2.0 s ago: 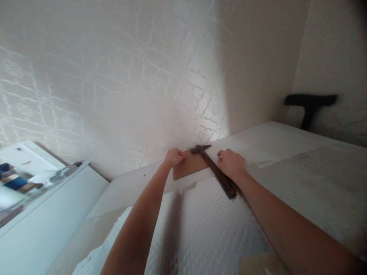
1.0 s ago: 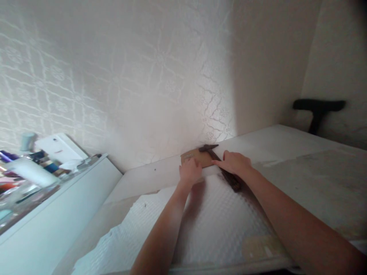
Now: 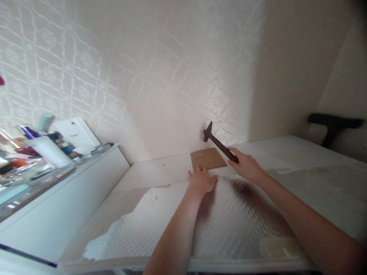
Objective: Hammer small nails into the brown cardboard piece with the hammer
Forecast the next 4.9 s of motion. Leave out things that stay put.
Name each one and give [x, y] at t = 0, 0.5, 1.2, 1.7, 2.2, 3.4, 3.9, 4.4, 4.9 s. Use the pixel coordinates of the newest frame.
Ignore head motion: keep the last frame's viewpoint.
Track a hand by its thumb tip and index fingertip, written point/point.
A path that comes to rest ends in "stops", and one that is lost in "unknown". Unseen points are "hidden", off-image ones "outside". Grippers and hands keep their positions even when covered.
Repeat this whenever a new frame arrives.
hammer with dark wooden handle: [221, 147] [218, 154] [218, 155] [219, 155] [218, 155] [217, 155] [218, 153] [219, 152] [218, 155]

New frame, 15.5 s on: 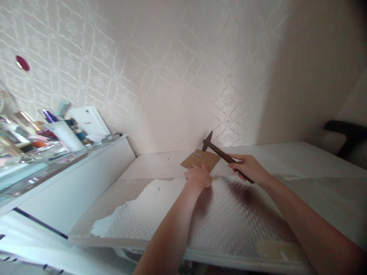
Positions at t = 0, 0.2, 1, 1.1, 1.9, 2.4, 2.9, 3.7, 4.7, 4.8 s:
hammer with dark wooden handle: [225, 157] [225, 158] [224, 156] [224, 156] [225, 156] [224, 159] [237, 149] [244, 153] [227, 156] [227, 157]
brown cardboard piece: [201, 161] [201, 161] [201, 161] [200, 161] [201, 161] [200, 161] [211, 162] [215, 165] stops
left hand: [209, 177]/[202, 167] [211, 176]/[202, 167] [209, 176]/[202, 167] [209, 176]/[202, 167] [208, 177]/[202, 167] [208, 176]/[201, 168] [224, 176]/[217, 164] [221, 174]/[212, 169] [222, 172]/[214, 165] [222, 172]/[214, 165]
right hand: [229, 165]/[225, 155] [228, 165]/[225, 156] [227, 164]/[224, 155] [227, 165]/[225, 154] [228, 164]/[225, 154] [228, 167]/[224, 157] [243, 158]/[240, 148] [250, 161]/[253, 152] [233, 164]/[229, 156] [233, 165]/[229, 156]

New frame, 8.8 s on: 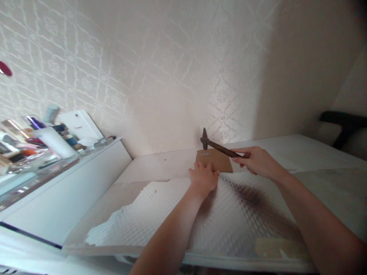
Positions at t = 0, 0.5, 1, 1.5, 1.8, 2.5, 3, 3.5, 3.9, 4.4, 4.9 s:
hammer with dark wooden handle: [227, 151] [226, 150] [225, 153] [237, 148] [242, 150] [241, 161] [238, 159] [243, 163] stops
brown cardboard piece: [213, 160] [214, 160] [214, 161] [218, 162] [219, 164] [212, 166] [212, 169] [211, 168] stops
small metal nail: [165, 160] [165, 160] [165, 160] [165, 160] [165, 160] [165, 160] [165, 160] [165, 160] [164, 160] [163, 160] [184, 149]
left hand: [219, 170]/[211, 164] [219, 171]/[211, 163] [219, 170]/[211, 164] [224, 172]/[215, 166] [227, 178]/[217, 173] [217, 175]/[211, 174] [211, 171]/[207, 174] [206, 156]/[207, 155] [176, 152]/[177, 149] [164, 160]/[163, 160] [182, 148]/[180, 149]
right hand: [234, 159]/[229, 152] [232, 158]/[227, 150] [231, 160]/[227, 153] [241, 155]/[243, 148] [247, 157]/[252, 149] [242, 168]/[247, 164] [229, 159]/[231, 147] [212, 170]/[212, 162] stops

